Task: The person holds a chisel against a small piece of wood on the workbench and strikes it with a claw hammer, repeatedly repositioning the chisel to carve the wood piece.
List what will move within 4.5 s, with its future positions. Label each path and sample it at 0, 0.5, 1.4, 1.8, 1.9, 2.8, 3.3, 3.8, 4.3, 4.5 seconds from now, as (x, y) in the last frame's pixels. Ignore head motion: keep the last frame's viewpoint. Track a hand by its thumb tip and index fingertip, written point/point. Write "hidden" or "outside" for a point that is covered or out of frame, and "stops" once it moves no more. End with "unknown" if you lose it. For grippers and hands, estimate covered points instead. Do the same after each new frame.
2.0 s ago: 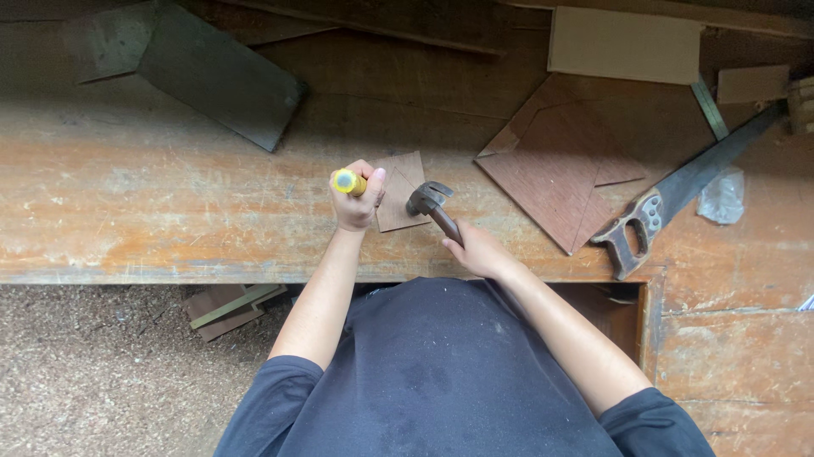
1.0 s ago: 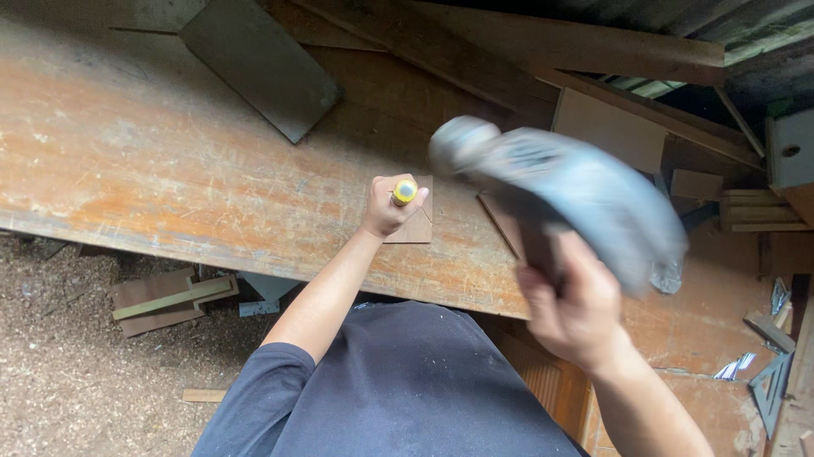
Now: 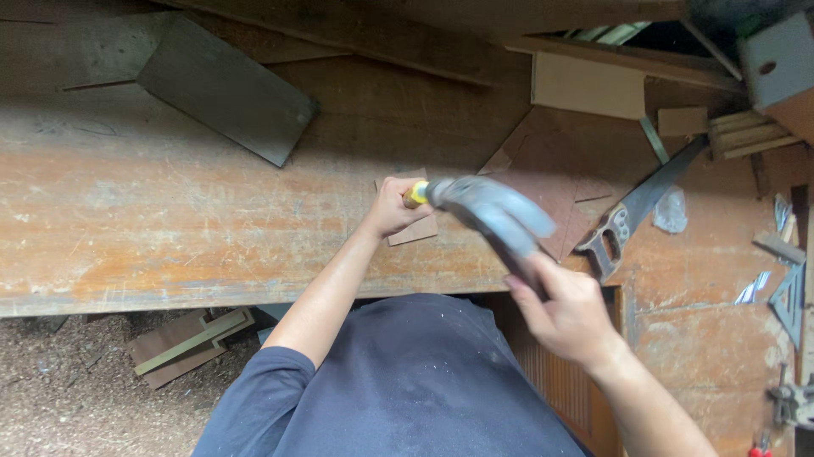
yellow-handled chisel: (412, 197) (419, 204) (426, 208) (420, 203) (423, 205) (427, 208) (420, 207) (418, 209) (429, 210) (421, 210)
claw hammer: (502, 228) (487, 230) (614, 296) (515, 248) (518, 248) (787, 349) (489, 254) (498, 242) (776, 341) (496, 240)
left hand: (446, 202)/(437, 195) (458, 208)/(455, 195) (447, 220)/(441, 204) (446, 215)/(442, 200) (447, 215)/(443, 201) (453, 207)/(443, 206) (452, 205)/(440, 206) (440, 208)/(435, 204) stops
right hand: (511, 281)/(515, 263) (489, 281)/(498, 253) (559, 330)/(564, 302) (509, 299)/(518, 280) (514, 299)/(522, 274) (677, 375)/(673, 329) (496, 308)/(499, 278) (497, 295)/(504, 264) (683, 356)/(647, 315) (499, 296)/(506, 277)

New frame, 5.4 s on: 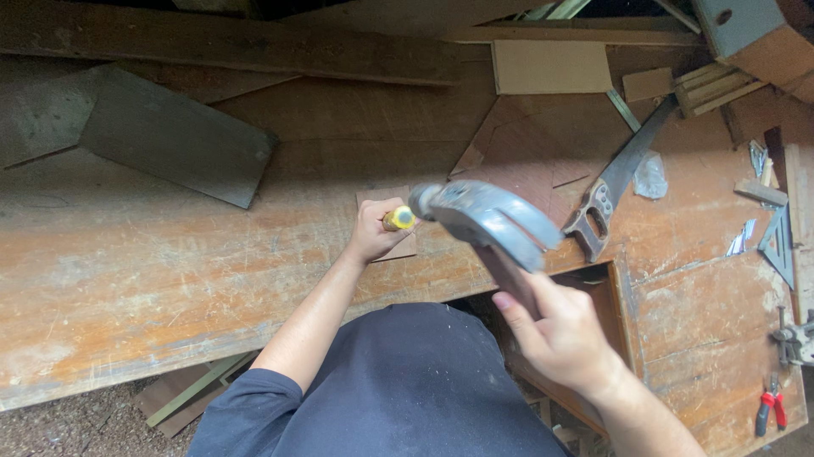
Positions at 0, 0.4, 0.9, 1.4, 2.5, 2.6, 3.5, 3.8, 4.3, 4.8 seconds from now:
yellow-handled chisel: (396, 220) (399, 220) (389, 223) (408, 218) (379, 224) (375, 225) (308, 211) (344, 217) (324, 208) (299, 217)
claw hammer: (493, 241) (646, 263) (456, 252) (521, 212) (430, 229) (420, 233) (425, 241) (424, 243) stops
left hand: (424, 222)/(413, 221) (422, 223)/(414, 218) (424, 224)/(416, 221) (428, 225)/(418, 217) (413, 222)/(394, 224) (411, 223)/(393, 224) (327, 200)/(319, 189) (376, 223)/(367, 209) (334, 177)/(331, 180) (281, 172)/(280, 179)
right hand: (500, 299)/(501, 273) (534, 301)/(534, 276) (474, 297)/(481, 280) (516, 262)/(525, 255) (425, 249)/(427, 258) (416, 253)/(420, 260) (418, 254)/(425, 254) (416, 256)/(423, 256) (415, 258)/(423, 258) (416, 261)/(425, 262)

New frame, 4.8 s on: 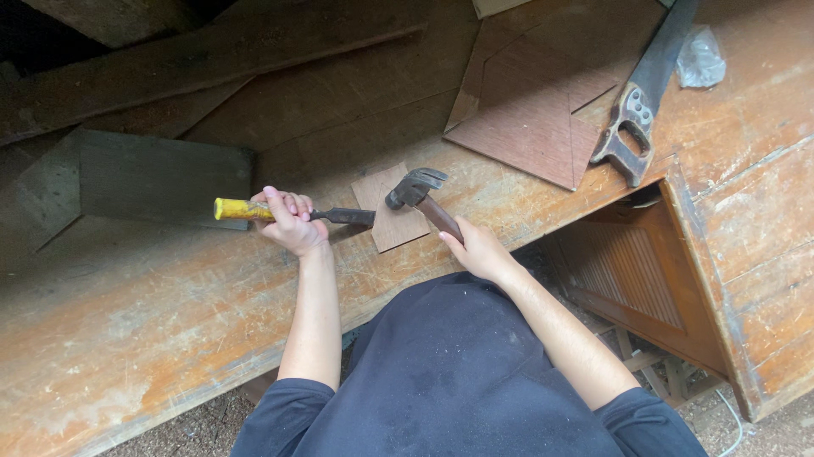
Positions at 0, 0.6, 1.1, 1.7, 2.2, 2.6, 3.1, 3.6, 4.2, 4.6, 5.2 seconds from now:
yellow-handled chisel: (293, 213) (326, 186) (318, 228) (354, 210) (405, 198) (369, 198) (397, 192) (382, 187) (402, 192) (395, 198) (403, 190)
claw hammer: (430, 207) (431, 206) (435, 203) (473, 178) (502, 205) (496, 210) (717, 290) (499, 201) (693, 234) (467, 222) (640, 223)
left hand: (257, 172)/(261, 180) (349, 161)/(341, 171) (327, 199)/(326, 208) (381, 179)/(379, 193) (432, 185)/(424, 180) (398, 178)/(395, 190) (426, 186)/(415, 180) (409, 167)/(400, 180) (430, 183)/(421, 181) stops
right hand: (428, 225)/(441, 223) (428, 224)/(438, 217) (426, 220)/(437, 210) (482, 220)/(481, 209) (531, 254)/(531, 222) (517, 262)/(517, 227) (633, 336)/(590, 282) (514, 257)/(514, 248) (561, 303)/(543, 265) (494, 274)/(496, 250) (551, 292)/(553, 254)

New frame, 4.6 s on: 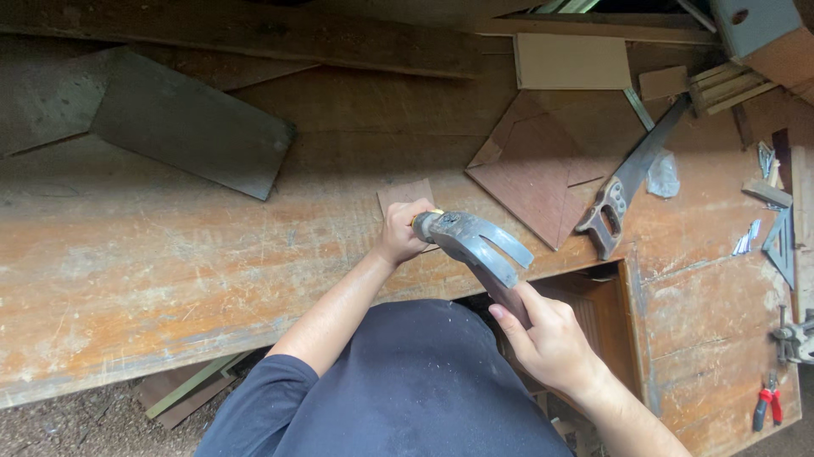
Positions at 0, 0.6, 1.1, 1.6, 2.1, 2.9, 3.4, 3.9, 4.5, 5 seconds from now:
yellow-handled chisel: (416, 223) (425, 218) (413, 218) (379, 231) (384, 238) (399, 241) (416, 238) (407, 237) (397, 216) (386, 225)
claw hammer: (481, 260) (646, 288) (510, 261) (466, 249) (471, 249) (461, 253) (458, 192) (440, 197) (460, 228) (460, 230)
small plywood piece: (407, 213) (407, 213) (407, 213) (407, 213) (407, 213) (424, 217) (431, 215) (424, 215) stops
left hand: (454, 223)/(445, 215) (451, 220)/(443, 212) (439, 223)/(427, 207) (401, 229)/(396, 218) (405, 231)/(403, 223) (418, 234)/(406, 223) (440, 229)/(427, 220) (430, 222)/(415, 213) (420, 209)/(411, 203) (406, 228)/(400, 219)
right hand: (495, 311)/(500, 290) (566, 330)/(569, 299) (509, 302)/(507, 298) (467, 275)/(471, 282) (476, 274)/(480, 273) (475, 271)/(477, 266) (465, 214)/(471, 214) (447, 215)/(454, 213) (470, 247)/(475, 244) (469, 248)/(472, 245)

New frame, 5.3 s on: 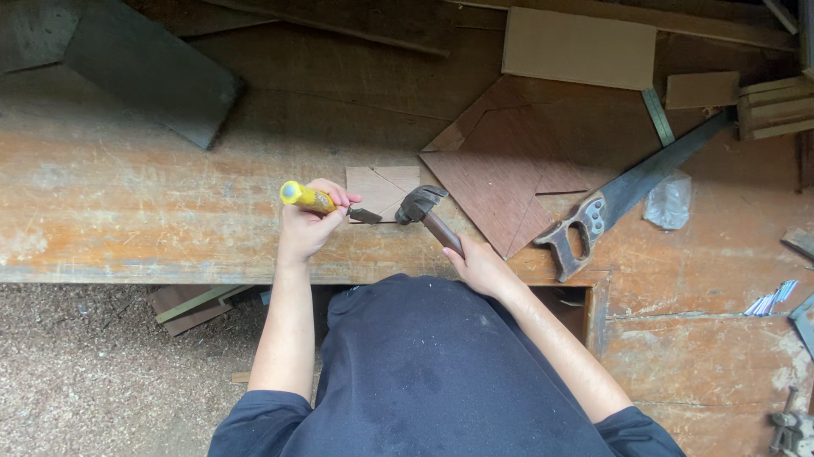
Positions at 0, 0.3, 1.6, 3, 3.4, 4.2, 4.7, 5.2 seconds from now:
yellow-handled chisel: (327, 203) (320, 203) (326, 197) (309, 210) (334, 188) (338, 203) stops
left hand: (351, 204)/(344, 198) (344, 198)/(333, 192) (354, 191)/(336, 185) (319, 188)/(310, 189) (347, 199)/(336, 170) (362, 212)/(345, 192) stops

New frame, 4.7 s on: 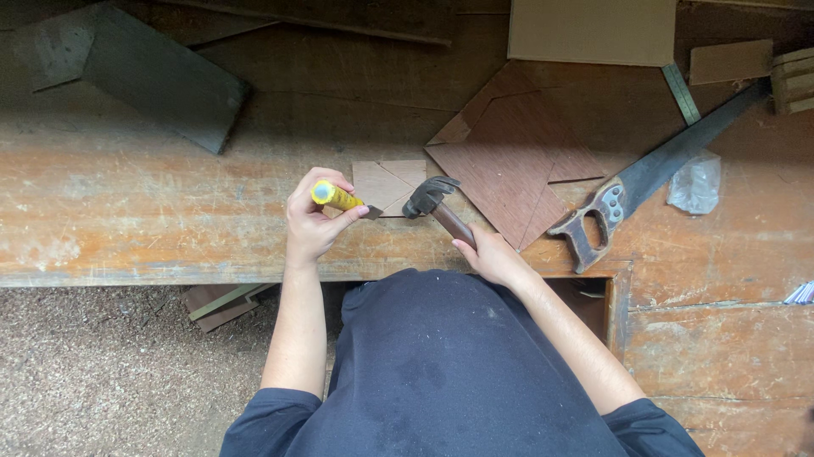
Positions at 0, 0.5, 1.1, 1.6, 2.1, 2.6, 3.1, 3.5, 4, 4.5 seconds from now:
yellow-handled chisel: (345, 199) (340, 198) (324, 196) (336, 196) (351, 207) (351, 228) (384, 241) (353, 225) (336, 213) (337, 214)
left hand: (370, 208)/(352, 191) (365, 206)/(349, 189) (337, 197)/(320, 179) (354, 197)/(337, 182) (386, 210)/(375, 200) (398, 231)/(384, 238) (422, 240)/(409, 241) (402, 223)/(387, 229) (386, 203)/(373, 216) (375, 189)/(367, 203)

